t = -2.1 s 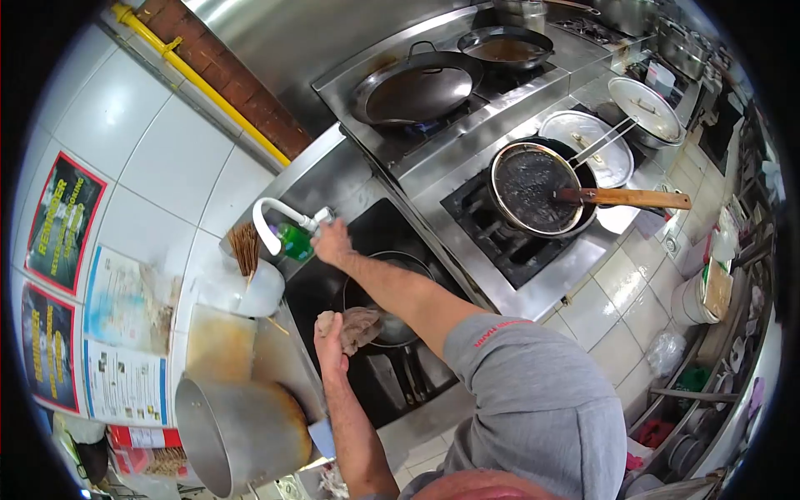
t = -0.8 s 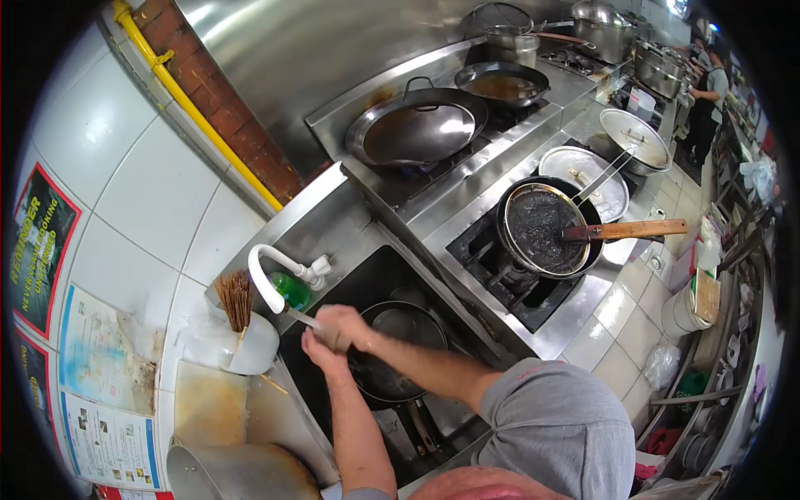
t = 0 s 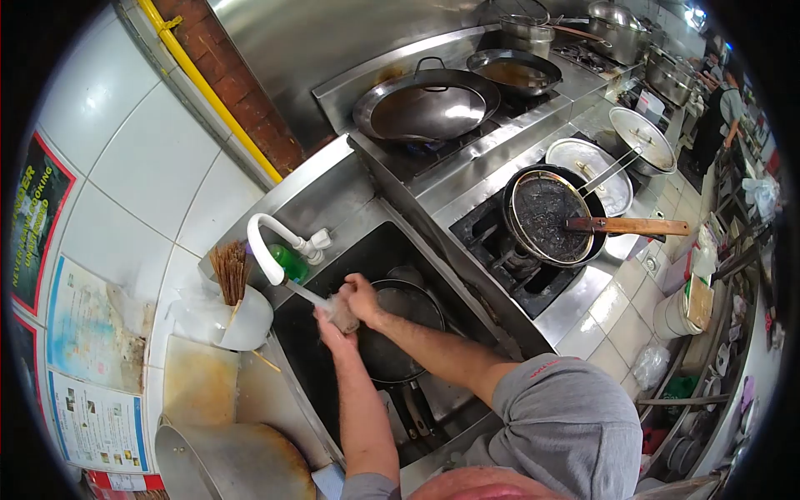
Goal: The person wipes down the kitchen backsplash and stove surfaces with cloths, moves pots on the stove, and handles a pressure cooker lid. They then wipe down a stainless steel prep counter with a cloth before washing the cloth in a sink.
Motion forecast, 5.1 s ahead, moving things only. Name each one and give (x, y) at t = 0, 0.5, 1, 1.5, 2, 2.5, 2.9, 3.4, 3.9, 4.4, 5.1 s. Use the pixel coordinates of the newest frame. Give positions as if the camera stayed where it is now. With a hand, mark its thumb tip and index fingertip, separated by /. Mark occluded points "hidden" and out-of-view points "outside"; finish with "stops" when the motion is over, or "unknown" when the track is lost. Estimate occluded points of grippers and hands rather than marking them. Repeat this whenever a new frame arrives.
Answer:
beige cleaning cloth: (341, 314) (342, 323) (347, 319) (351, 315) (346, 335) (387, 373) (466, 443) (489, 435) stops
left hand: (317, 307)/(329, 297) (319, 302)/(320, 290) (343, 297)/(339, 300) (341, 303)/(335, 299) (331, 321)/(326, 318) (375, 362)/(376, 358) (471, 459)/(459, 435) (622, 422)/(622, 410) (710, 300)/(713, 284) (704, 159)/(704, 148) (664, 111)/(658, 108)
right hand: (339, 287)/(340, 286) (329, 304)/(327, 301) (341, 331)/(338, 320) (335, 264)/(337, 244) (327, 301)/(332, 305) (379, 404)/(374, 382) (476, 455)/(461, 435) (663, 402)/(665, 382) (704, 305)/(702, 294) (709, 217)/(709, 210) (663, 120)/(656, 122)

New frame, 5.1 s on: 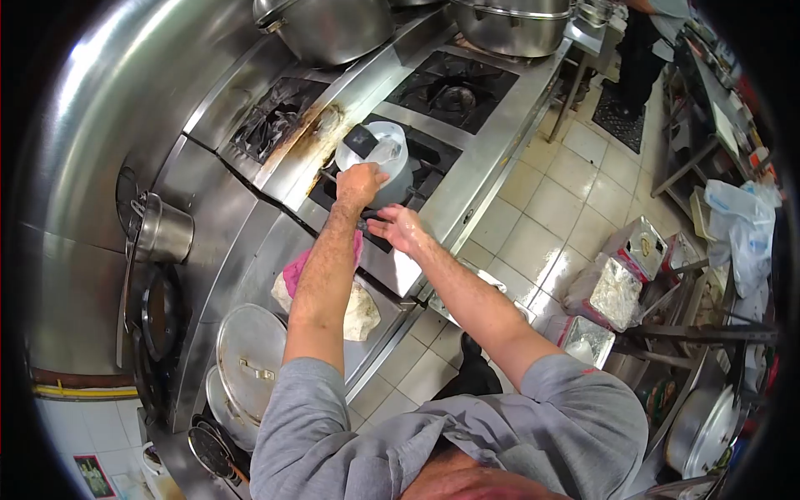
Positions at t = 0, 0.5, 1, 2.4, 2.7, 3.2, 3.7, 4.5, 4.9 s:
white plastic jug with black tab: (379, 160) (374, 158) (361, 145) outside outside outside (180, 492) stops
left hand: (388, 178)/(375, 176) (375, 164)/(365, 171) (368, 160)/(355, 168) outside outside outside outside outside outside
right hand: (384, 207)/(385, 204) (360, 206)/(357, 202) (355, 196)/(346, 189) outside outside outside (187, 492)/(189, 492) outside outside

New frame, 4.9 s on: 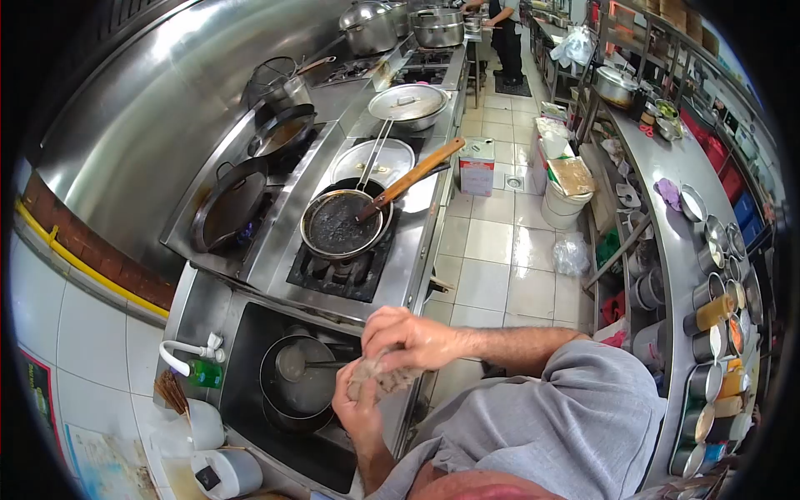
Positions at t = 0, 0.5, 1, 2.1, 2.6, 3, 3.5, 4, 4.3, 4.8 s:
beige cleaning cloth: (381, 374) (509, 218) (540, 179) (452, 73) (449, 88) (400, 87) (454, 88) (474, 135) (479, 187) (485, 269)
pink cloth: (420, 85) (420, 85) (420, 85) (420, 82) (434, 56) (480, 100) (511, 164) (545, 222) (536, 223) (570, 300)
left hand: (369, 376)/(355, 359) (561, 222)/(549, 199) (534, 153)/(525, 145) (427, 85)/(411, 82) (436, 55)/(427, 55) (482, 96)/(476, 101) (509, 158)/(510, 169) (541, 218)/(545, 232) (535, 222)/(538, 234) (571, 298)/(575, 311)
right hand: (383, 367)/(372, 359) (547, 181)/(526, 188) (543, 150)/(540, 155) (454, 70)/(454, 68) (449, 85)/(447, 84) (397, 80)/(395, 81) (452, 88)/(447, 86) (468, 127)/(466, 130) (470, 179)/(471, 186) (474, 266)/(477, 277)

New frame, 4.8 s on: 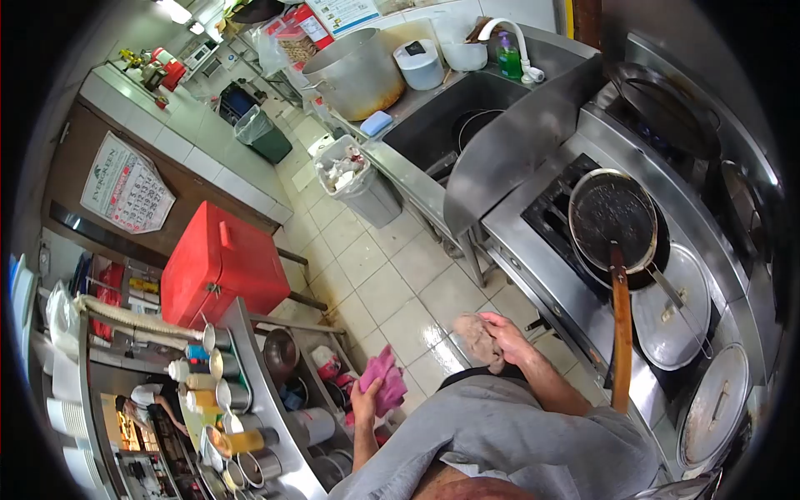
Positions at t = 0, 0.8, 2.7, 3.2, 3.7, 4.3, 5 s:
beige cleaning cloth: (479, 340) (406, 175) (417, 197) hidden hidden hidden hidden
pink cloth: (384, 380) (320, 135) hidden hidden hidden hidden hidden
left hand: (380, 378)/(373, 375) (329, 150)/(326, 142) (406, 83)/(393, 68) (559, 457)/(574, 455) unknown
right hand: (479, 322)/(470, 319) (399, 182)/(399, 169) (440, 367)/(454, 373) (510, 494)/(520, 493) outside outside unknown

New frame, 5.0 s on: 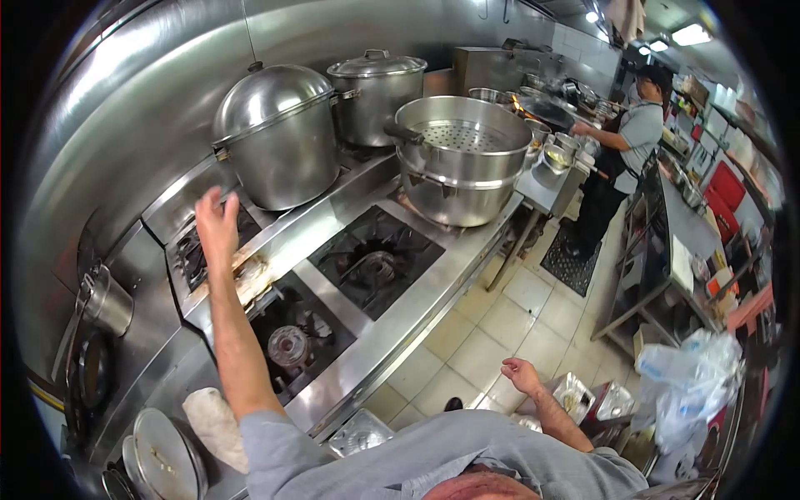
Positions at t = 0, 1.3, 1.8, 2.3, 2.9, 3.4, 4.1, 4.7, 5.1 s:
domed steel lid: (271, 101) (277, 96) (344, 56) (476, 99) (475, 120) (459, 119) stops
large steel stockpot: (286, 155) (286, 155) (286, 155) (286, 155) (286, 155) (286, 155) (284, 148) (271, 152) (248, 166)
left hand: (234, 196)/(218, 189) (258, 56)/(248, 55) outside (483, 50)/(472, 39) (485, 71)/(474, 61) (264, 94)/(257, 99) (223, 150)/(224, 151) (224, 159)/(226, 165) (185, 171)/(185, 179)
right hand: (502, 369)/(504, 363) (537, 348)/(537, 352) (526, 331)/(524, 334) (563, 323)/(559, 324) (557, 326)/(555, 329) (428, 221)/(419, 207) (261, 131)/(276, 121) (287, 122)/(296, 110) (228, 151)/(242, 142)

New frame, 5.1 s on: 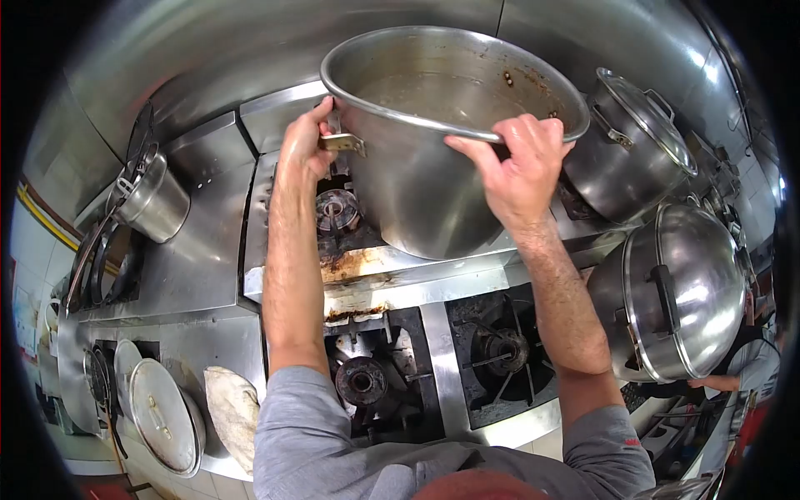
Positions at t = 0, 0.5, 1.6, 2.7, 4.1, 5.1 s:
large steel stockpot: (444, 144) (411, 137) (359, 135) (322, 132) (289, 149) (294, 172)
shallow steel lid with loop handle: (646, 120) (646, 120) (646, 120) (646, 120) (633, 110) (494, 307)
left hand: (327, 99)/(321, 116) (300, 99)/(308, 102) (274, 158)/(280, 166) (199, 140)/(202, 147) (165, 183)/(165, 190) (140, 247)/(152, 239)
right hand: (451, 143)/(492, 145) (338, 125)/(369, 129) (401, 119)/(433, 101) (205, 163)/(215, 156) (658, 100)/(660, 101) (541, 263)/(554, 246)

